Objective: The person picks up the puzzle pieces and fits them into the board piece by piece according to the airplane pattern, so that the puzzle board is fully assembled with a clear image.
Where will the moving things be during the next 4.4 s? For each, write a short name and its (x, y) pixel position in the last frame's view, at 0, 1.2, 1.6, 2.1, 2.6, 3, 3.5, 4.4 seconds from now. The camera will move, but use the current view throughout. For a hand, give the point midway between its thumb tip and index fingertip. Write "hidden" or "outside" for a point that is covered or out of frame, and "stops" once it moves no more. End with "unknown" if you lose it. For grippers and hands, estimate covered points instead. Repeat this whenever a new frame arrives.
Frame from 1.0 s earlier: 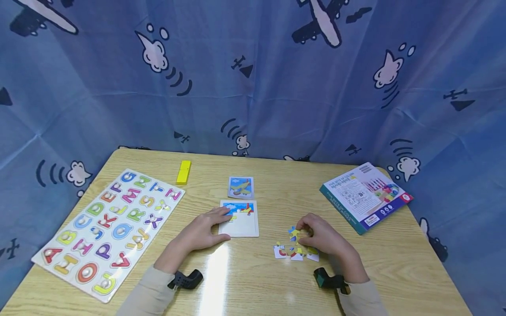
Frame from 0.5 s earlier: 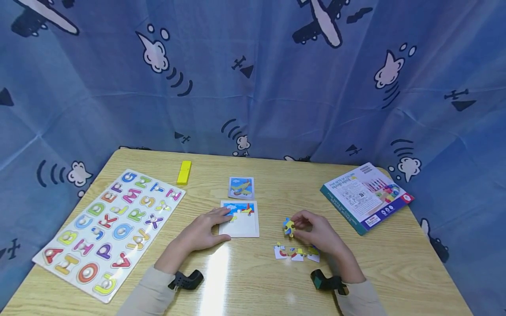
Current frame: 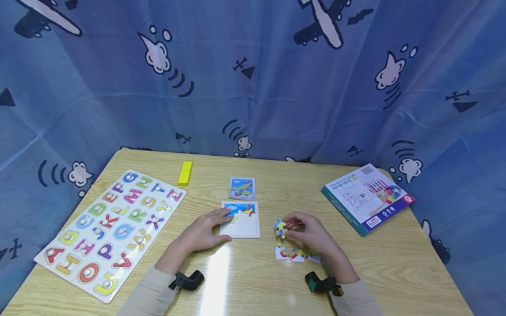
yellow and blue jigsaw piece: (280, 228) (241, 218) stops
right hand: (292, 227) (252, 216) (251, 216) (251, 216) (251, 217) (251, 218) (251, 217) (284, 215)

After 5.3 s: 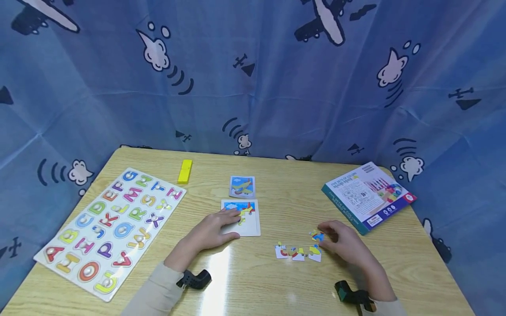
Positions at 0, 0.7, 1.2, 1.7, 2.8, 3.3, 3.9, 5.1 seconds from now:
mostly blue jigsaw piece: (317, 236) (317, 237) (309, 232) (282, 220) (250, 215) stops
right hand: (326, 233) (328, 236) (319, 231) (292, 219) (259, 215) stops

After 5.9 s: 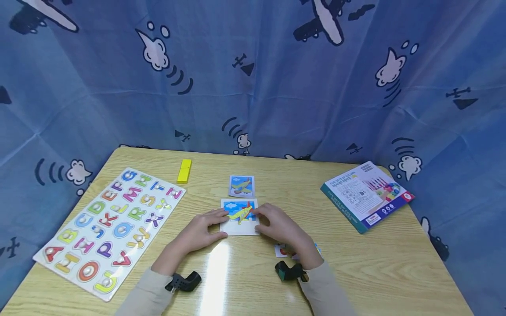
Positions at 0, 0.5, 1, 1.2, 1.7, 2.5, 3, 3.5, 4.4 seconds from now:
white and red corner jigsaw piece: (281, 250) (281, 250) (281, 250) (280, 250) (272, 245) (233, 226) (230, 226) stops
right hand: (262, 220) (287, 240) (291, 251) (290, 251) (281, 243) (245, 224) (239, 224) stops

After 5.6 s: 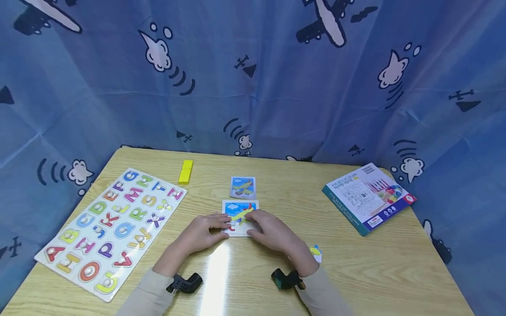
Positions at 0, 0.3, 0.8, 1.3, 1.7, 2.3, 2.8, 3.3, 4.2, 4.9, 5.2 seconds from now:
yellow, red and white jigsaw piece: hidden hidden (298, 253) (299, 254) (292, 250) (272, 235) (252, 225) (241, 225) stops
right hand: (255, 224) (278, 232) (301, 249) (307, 255) (302, 250) (281, 234) (262, 225) (251, 223) (249, 225) stops

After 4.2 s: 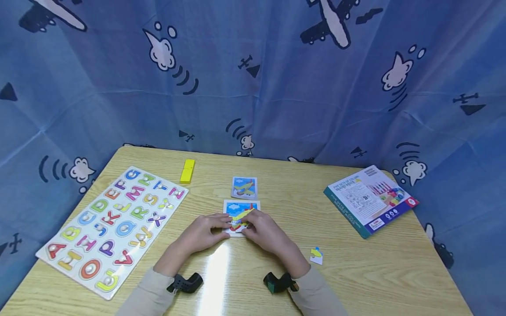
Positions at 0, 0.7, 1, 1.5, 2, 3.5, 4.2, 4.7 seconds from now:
yellow and white corner jigsaw piece: (316, 255) (316, 255) (316, 255) (316, 255) (316, 255) (317, 255) (315, 254) (300, 245)
right hand: (250, 226) (250, 228) (251, 228) (251, 226) (251, 226) (325, 255) (325, 256) (310, 246)

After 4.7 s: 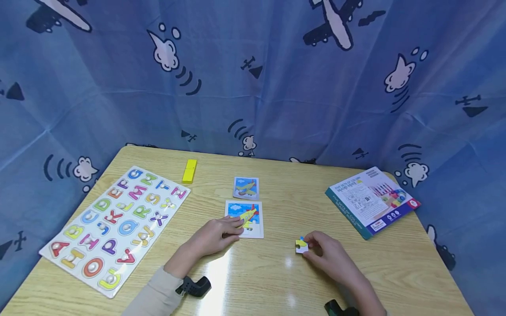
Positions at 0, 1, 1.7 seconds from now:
yellow and white corner jigsaw piece: (302, 245) (255, 226) (254, 227)
right hand: (311, 247) (266, 227) (263, 229)

